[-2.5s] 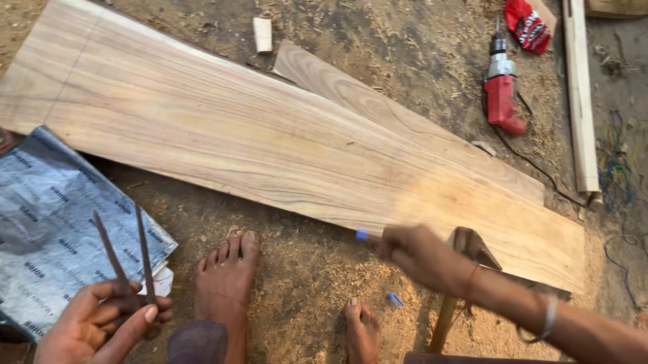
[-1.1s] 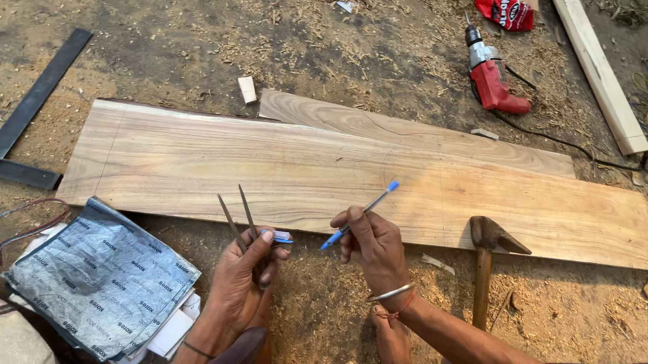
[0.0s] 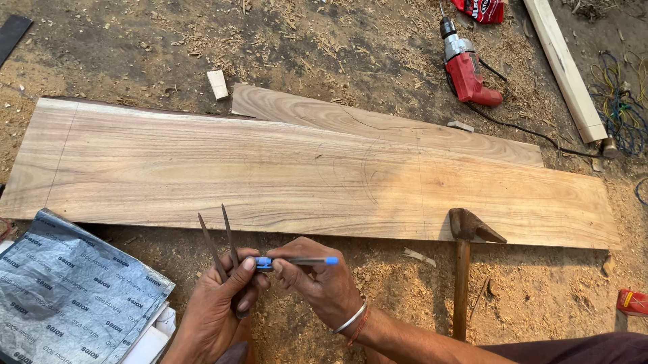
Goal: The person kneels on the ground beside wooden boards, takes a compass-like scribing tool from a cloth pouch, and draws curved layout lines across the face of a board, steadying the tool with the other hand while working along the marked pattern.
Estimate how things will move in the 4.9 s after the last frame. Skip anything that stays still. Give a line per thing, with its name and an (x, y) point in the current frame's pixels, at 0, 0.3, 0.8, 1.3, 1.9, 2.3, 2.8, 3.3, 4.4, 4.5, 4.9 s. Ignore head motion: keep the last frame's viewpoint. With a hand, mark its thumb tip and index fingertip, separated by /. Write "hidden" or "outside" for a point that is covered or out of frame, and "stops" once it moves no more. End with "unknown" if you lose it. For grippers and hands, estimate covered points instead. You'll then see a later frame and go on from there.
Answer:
metal divider compass: (229, 263) (214, 250) (202, 262) (280, 311) (143, 357) outside outside (442, 159) (457, 196) (454, 190) (442, 175)
blue ballpoint pen: (300, 262) (314, 229) (379, 265) (581, 280) (204, 277) (123, 316) outside hidden hidden hidden hidden
blue pen cap: (262, 263) (282, 257) (366, 315) (569, 326) (308, 356) outside outside hidden hidden hidden hidden
left hand: (247, 257)/(258, 255) (222, 241)/(245, 239) (213, 258)/(231, 258) (283, 316)/(299, 319) (153, 362)/(172, 341) outside/(160, 363) outside/(177, 347) (451, 173)/(466, 163) (435, 192)/(439, 195) (435, 187)/(439, 190) (432, 175)/(433, 179)
right hand: (276, 263)/(270, 258) (305, 228)/(292, 240) (377, 268)/(364, 290) (565, 262)/(530, 281) (220, 286)/(223, 276) (130, 332)/(142, 321) (108, 292)/(112, 279) (449, 209)/(416, 210) (463, 193)/(465, 200) (459, 186)/(463, 195) (448, 172)/(450, 178)

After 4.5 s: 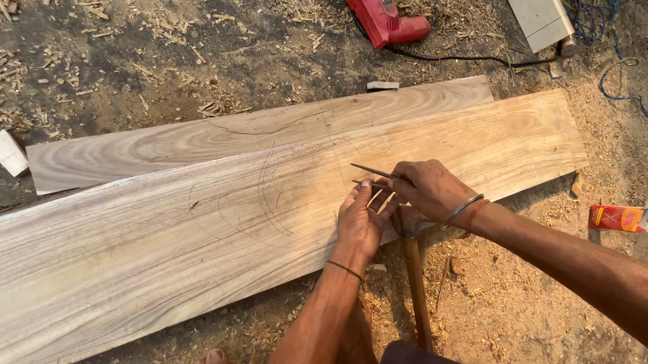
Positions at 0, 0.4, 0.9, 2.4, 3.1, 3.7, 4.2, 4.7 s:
metal divider compass: (389, 182) (372, 165) (370, 165) (375, 154) (373, 161) (368, 155) (365, 153) (364, 152)
left hand: (366, 182)/(373, 182) (360, 166)/(364, 168) (359, 165)/(362, 166) (355, 151)/(355, 137) (365, 165)/(376, 161) (351, 156)/(366, 157) (350, 149)/(360, 146) (351, 150)/(357, 145)
right hand: (391, 181)/(399, 186) (375, 163)/(381, 168) (375, 163)/(379, 169) (383, 158)/(385, 173) (381, 165)/(379, 153) (373, 152)/(375, 150) (368, 151)/(377, 155) (365, 147)/(379, 156)

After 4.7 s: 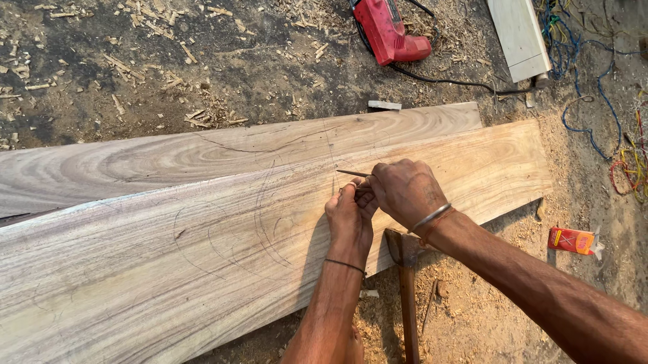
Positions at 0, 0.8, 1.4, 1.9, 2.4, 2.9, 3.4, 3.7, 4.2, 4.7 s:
metal divider compass: (368, 181) (360, 177) (358, 159) (371, 173) (361, 176) (356, 168) (354, 168) (352, 168) (353, 169) (356, 174)
left hand: (353, 177)/(360, 173) (351, 169)/(358, 168) (344, 169)/(352, 169) (351, 180)/(360, 179) (350, 179)/(359, 176) (347, 174)/(358, 173) (348, 171)/(358, 169) (345, 174)/(358, 170) (345, 172)/(359, 166) (348, 191)/(365, 186)
right hand: (370, 176)/(382, 186) (376, 180)/(388, 178) (350, 147)/(373, 152) (381, 175)/(370, 151) (372, 184)/(366, 165) (359, 172)/(358, 163) (357, 172)/(346, 160) (354, 171)/(345, 161) (354, 169)/(345, 160) (358, 172)/(356, 163)

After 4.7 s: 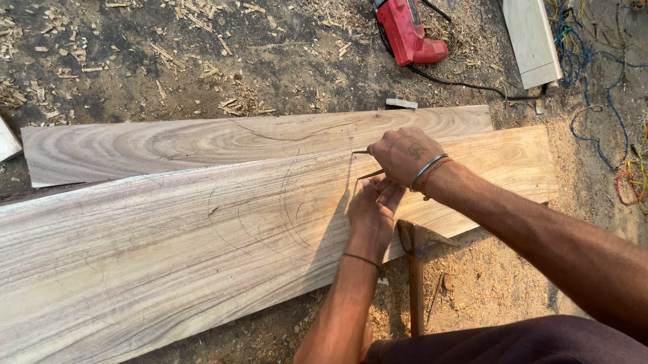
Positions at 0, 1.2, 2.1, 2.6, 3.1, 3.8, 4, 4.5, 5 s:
metal divider compass: (374, 164) (358, 166) (369, 169) (362, 180) (368, 191) (370, 184) stops
left hand: (365, 180)/(380, 177) (354, 149)/(363, 139) (351, 160)/(363, 152) (343, 194)/(348, 187) (365, 205)/(359, 200) (355, 183)/(353, 176) stops
right hand: (377, 161)/(375, 152) (367, 154)/(375, 159) (376, 167)/(375, 156) (381, 175)/(376, 170) (383, 193)/(389, 191) (382, 182)/(382, 178) (378, 181)/(380, 175) (379, 182)/(380, 175) (384, 185)/(386, 183)

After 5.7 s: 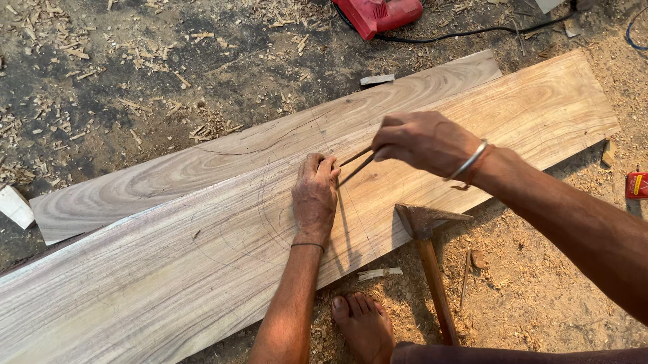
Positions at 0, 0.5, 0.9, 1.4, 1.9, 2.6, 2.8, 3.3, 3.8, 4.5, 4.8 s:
metal divider compass: (363, 158) (380, 168) (379, 165) (377, 168) (376, 165) (369, 162) (364, 159) (354, 155) (350, 148) (346, 152) (345, 160)
left hand: (339, 167)/(334, 158) (331, 164)/(327, 154) (332, 163)/(327, 155) (334, 164)/(329, 155) (345, 173)/(340, 170) (339, 163)/(337, 160) (331, 161)/(328, 155) (346, 164)/(338, 159) (347, 166)/(340, 162) (338, 161)/(335, 161) (326, 168)/(323, 159)
right hand: (376, 156)/(379, 150) (402, 174)/(403, 168) (407, 171)/(405, 163) (397, 173)/(396, 167) (394, 171)/(394, 164) (381, 162)/(388, 167) (369, 155)/(377, 159) (360, 147)/(376, 154) (362, 136)/(373, 141) (351, 142)/(362, 146) (353, 149)/(361, 152)

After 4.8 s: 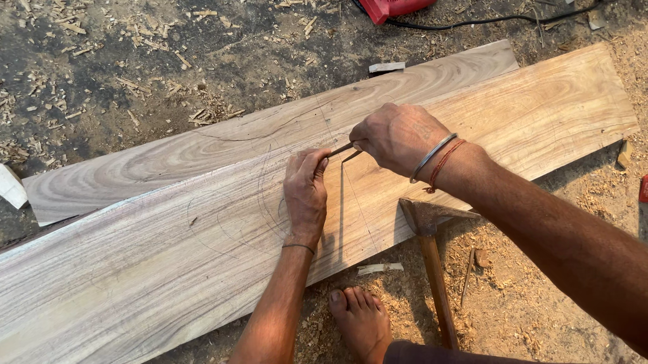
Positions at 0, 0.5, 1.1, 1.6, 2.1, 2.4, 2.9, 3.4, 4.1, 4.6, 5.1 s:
metal divider compass: (349, 151) (358, 163) (358, 162) (359, 161) (359, 160) (363, 160) (392, 108) (380, 144) (370, 157) (370, 145) (373, 153)
left hand: (329, 158)/(326, 148) (354, 187)/(352, 181) (345, 167)/(341, 160) (345, 164)/(341, 160) (345, 164)/(341, 159) (346, 165)/(341, 160) (322, 156)/(321, 142) (325, 158)/(324, 143) (323, 167)/(332, 149) (332, 166)/(342, 160) (342, 164)/(343, 153)
right hand: (358, 140)/(366, 143) (374, 151)/(379, 152) (378, 158)/(378, 158) (377, 156)/(374, 155) (378, 158)/(378, 157) (379, 160)/(381, 162) (423, 117)/(419, 116) (397, 155)/(397, 146) (391, 161)/(394, 150) (379, 147)/(376, 131) (379, 154)/(376, 138)

